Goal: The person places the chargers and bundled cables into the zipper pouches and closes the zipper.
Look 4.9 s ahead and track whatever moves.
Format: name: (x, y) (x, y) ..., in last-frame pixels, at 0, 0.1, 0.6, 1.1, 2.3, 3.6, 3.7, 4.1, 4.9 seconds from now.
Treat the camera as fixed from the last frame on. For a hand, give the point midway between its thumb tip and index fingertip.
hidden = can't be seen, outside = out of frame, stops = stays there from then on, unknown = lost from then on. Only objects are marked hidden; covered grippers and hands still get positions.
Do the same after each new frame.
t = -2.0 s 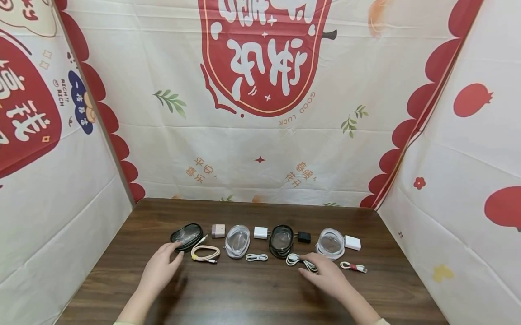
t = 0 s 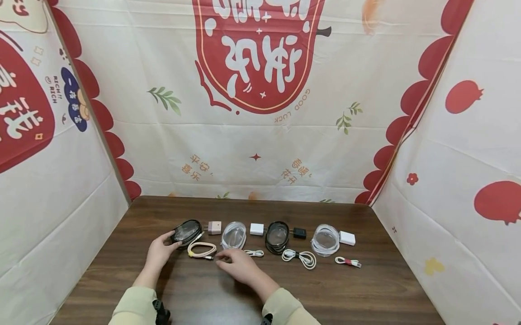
black zipper pouch with clear lid: (187, 233) (187, 232) (187, 232) (186, 230) (185, 234) (186, 237) (187, 237) (187, 241) (191, 252)
left hand: (185, 238) (185, 237) (184, 235) (181, 233) (177, 229) (180, 232) (181, 232) (183, 234) (187, 245)

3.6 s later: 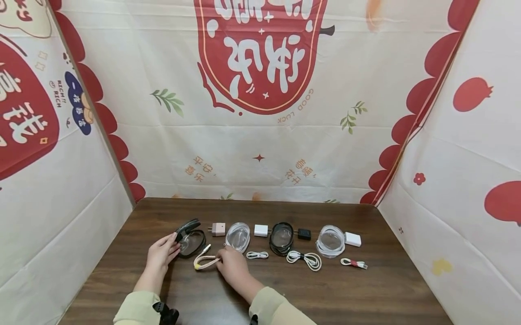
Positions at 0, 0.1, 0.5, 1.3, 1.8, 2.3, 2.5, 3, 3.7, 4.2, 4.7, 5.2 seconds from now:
black zipper pouch with clear lid: (190, 239) (191, 239) (192, 243) (195, 255) (199, 261) stops
left hand: (184, 234) (185, 234) (187, 236) (191, 247) (194, 253) (195, 254) (194, 254) (194, 252) stops
right hand: (226, 262) (226, 261) (226, 256) (222, 257) (216, 259) (214, 257) (215, 258) (216, 263) stops

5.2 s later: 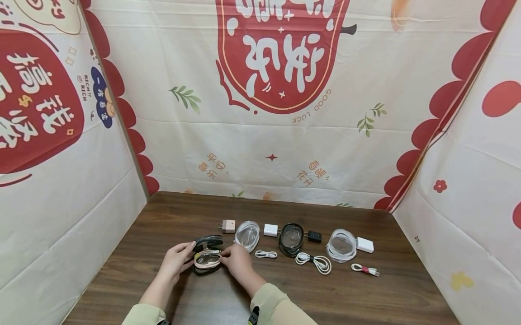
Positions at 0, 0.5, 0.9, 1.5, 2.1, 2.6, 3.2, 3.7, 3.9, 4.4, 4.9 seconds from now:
right hand: (227, 257) (229, 257) (229, 258) (229, 248) (236, 233) (234, 230) (237, 229) (238, 227) (239, 225) (240, 225) (246, 232)

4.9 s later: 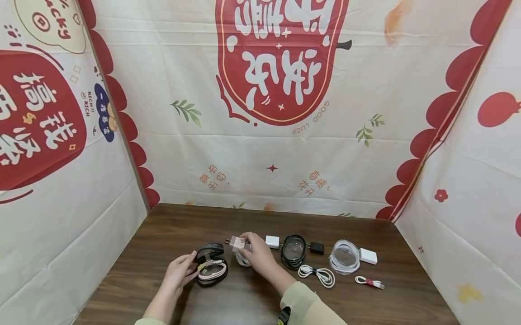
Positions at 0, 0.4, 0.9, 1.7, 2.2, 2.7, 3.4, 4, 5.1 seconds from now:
black zipper pouch with clear lid: (211, 265) (213, 268) (215, 270) (219, 274) (220, 274) (220, 274) (221, 276) (218, 277) (218, 280)
pink wall charger: (238, 244) (241, 253) (238, 266) (225, 279) (223, 278) (222, 277) (222, 278) hidden hidden
left hand: (204, 255) (206, 257) (209, 261) (215, 263) (215, 263) (216, 261) (215, 264) (212, 266) (215, 274)
right hand: (248, 244) (253, 252) (250, 265) (237, 279) (236, 278) (234, 277) (243, 270) (229, 268) (224, 283)

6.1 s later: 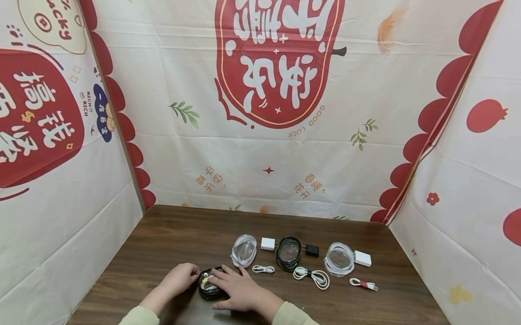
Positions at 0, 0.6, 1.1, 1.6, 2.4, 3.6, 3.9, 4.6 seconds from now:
left hand: (207, 278) (205, 284) (204, 292) (203, 301) (204, 283) (205, 293) (207, 296) (207, 278)

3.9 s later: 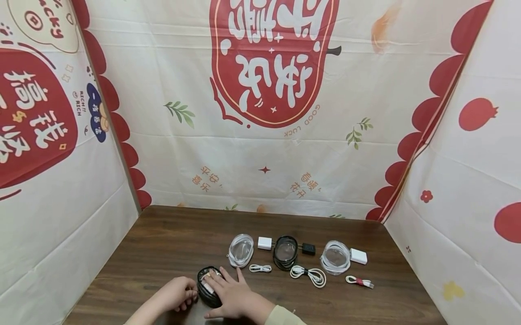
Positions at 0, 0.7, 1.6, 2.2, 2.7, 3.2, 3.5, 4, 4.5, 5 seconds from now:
left hand: (203, 296) (204, 278) (202, 283) (205, 298) (204, 299) (198, 282) (199, 278) (199, 283) (198, 292) (204, 298)

